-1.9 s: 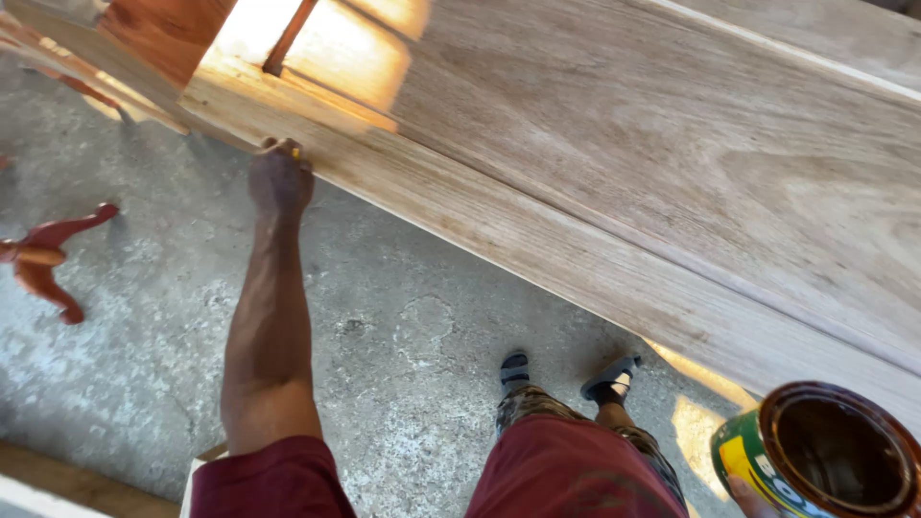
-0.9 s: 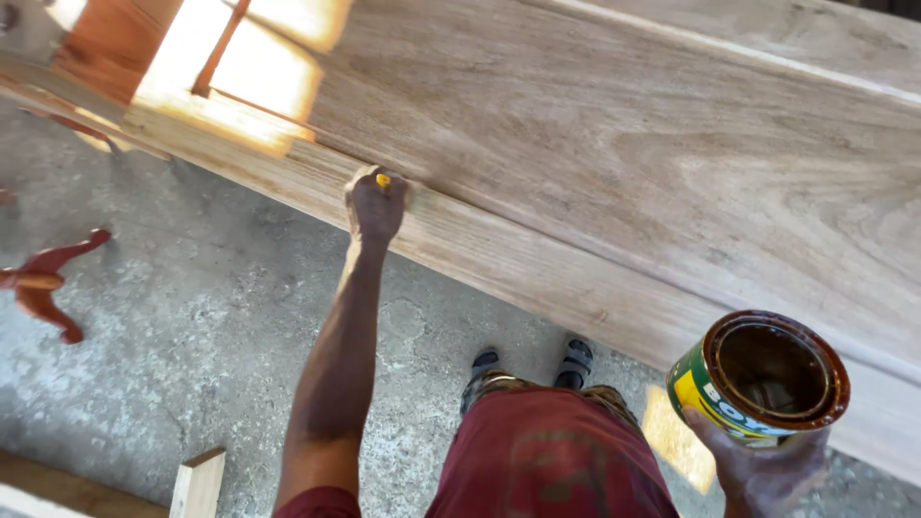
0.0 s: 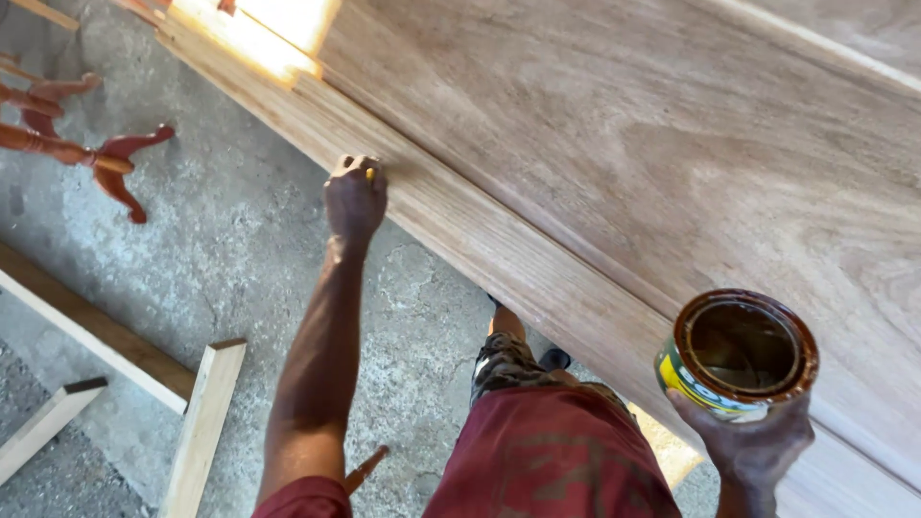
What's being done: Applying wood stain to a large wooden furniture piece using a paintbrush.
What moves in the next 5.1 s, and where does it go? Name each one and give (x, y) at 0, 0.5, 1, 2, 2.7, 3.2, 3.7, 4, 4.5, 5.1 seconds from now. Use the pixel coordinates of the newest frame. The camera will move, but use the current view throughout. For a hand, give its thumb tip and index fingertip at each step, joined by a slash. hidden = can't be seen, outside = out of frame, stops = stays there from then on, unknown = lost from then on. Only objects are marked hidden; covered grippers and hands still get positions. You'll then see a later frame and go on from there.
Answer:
yellow-handled paintbrush: (373, 173) (537, 266) (427, 170) (743, 333) (752, 328) (695, 300) (596, 283) (580, 289) (580, 298) (595, 305)
open green and yellow can of wood stain: (738, 354) (737, 318) (711, 326) (732, 344) (728, 341) (716, 329) (699, 321) (680, 319) (665, 318) (664, 318)
left hand: (382, 168)/(382, 177) (525, 260)/(533, 252) (413, 158)/(418, 154) (750, 354)/(740, 327) (732, 348)/(725, 316) (701, 294)/(695, 282) (559, 259)/(564, 253) (537, 266)/(549, 268) (540, 273)/(548, 274) (551, 288)/(564, 285)
right hand: (677, 390)/(770, 362) (680, 359)/(770, 322) (667, 367)/(762, 321) (655, 370)/(793, 319) (643, 367)/(778, 318) (655, 351)/(783, 309) (656, 346)/(774, 304) (645, 348)/(764, 305) (641, 348)/(747, 299) (633, 349)/(739, 296)

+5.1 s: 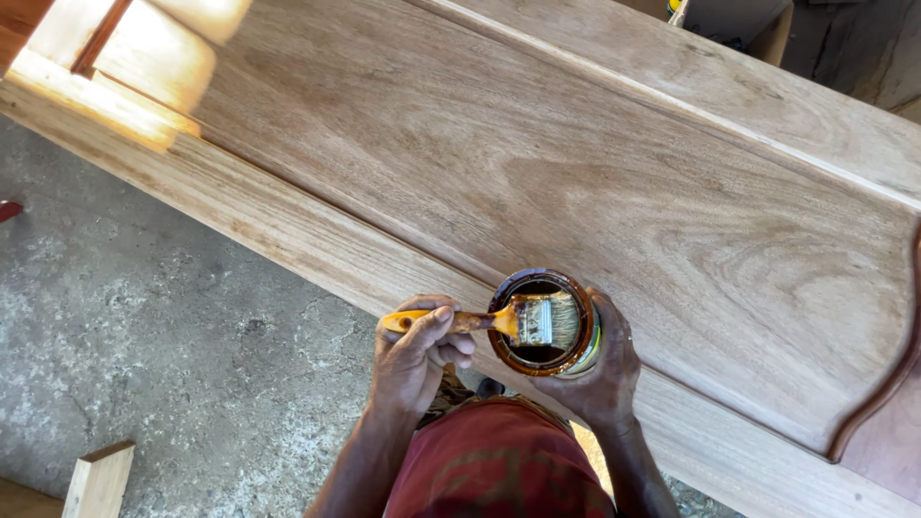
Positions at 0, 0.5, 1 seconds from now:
yellow-handled paintbrush: (482, 321) (464, 312) (470, 331)
left hand: (439, 310)/(453, 306) (414, 305)/(430, 300) (454, 346)/(461, 335)

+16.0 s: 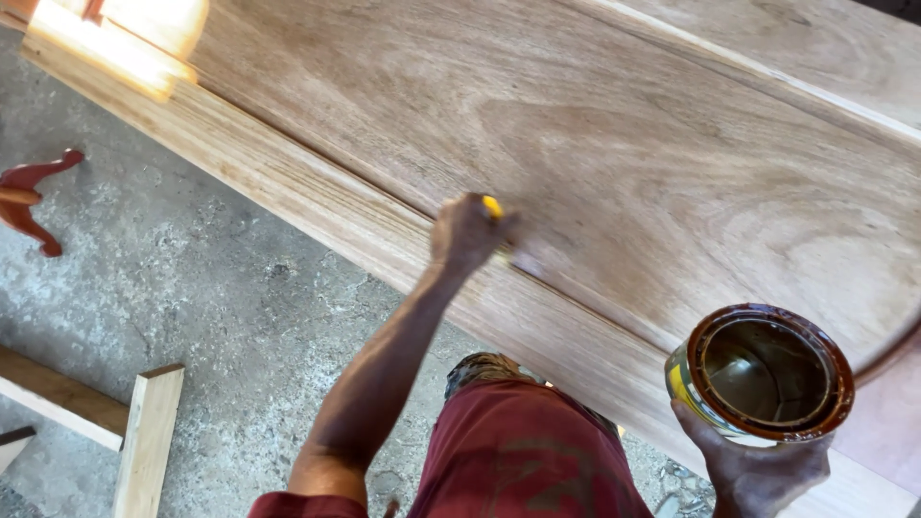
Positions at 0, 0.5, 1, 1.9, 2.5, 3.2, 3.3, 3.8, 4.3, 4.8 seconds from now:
yellow-handled paintbrush: (498, 224) (628, 301) (411, 332) (606, 386) (607, 366) (509, 339) (500, 342) (493, 381) (543, 404) (576, 431)
open green and yellow can of wood stain: hidden hidden (659, 344) (621, 363) (616, 358) (611, 356) (608, 355) (598, 342) (598, 351) (603, 371)
left hand: (529, 216)/(500, 229) (642, 291)/(617, 296) (399, 331)/(405, 320) (608, 403)/(601, 371) (612, 389)/(584, 361) (496, 331)/(503, 321) (480, 329)/(486, 322) (491, 404)/(493, 382) (520, 406)/(539, 406) (575, 413)/(562, 399)

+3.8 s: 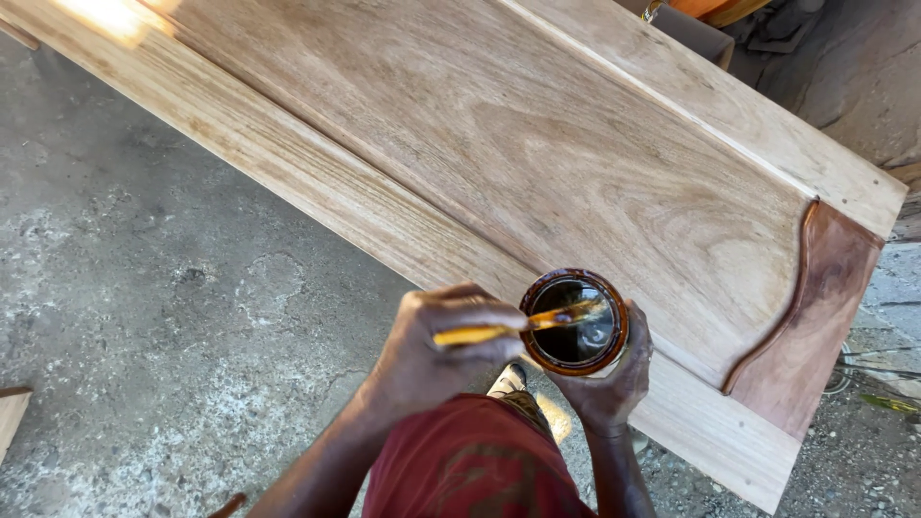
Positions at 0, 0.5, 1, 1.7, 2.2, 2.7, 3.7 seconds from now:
yellow-handled paintbrush: (521, 324) (557, 353) (586, 378) (573, 355) (528, 297) (530, 312) (543, 338)
open green and yellow can of wood stain: (574, 324) (575, 332) (578, 352) (580, 343) (582, 325) (592, 318) (578, 319)
left hand: (519, 346)/(521, 324) (534, 358)/(553, 355) (585, 361)/(571, 351) (558, 341)/(562, 341) (529, 296)/(534, 291) (500, 305)/(506, 301) (542, 372)/(555, 349)
right hand: (541, 349)/(633, 309) (537, 355)/(625, 315) (533, 376)/(630, 316) (531, 366)/(626, 317) (539, 348)/(633, 310) (541, 350)/(626, 307) (533, 355)/(622, 299)

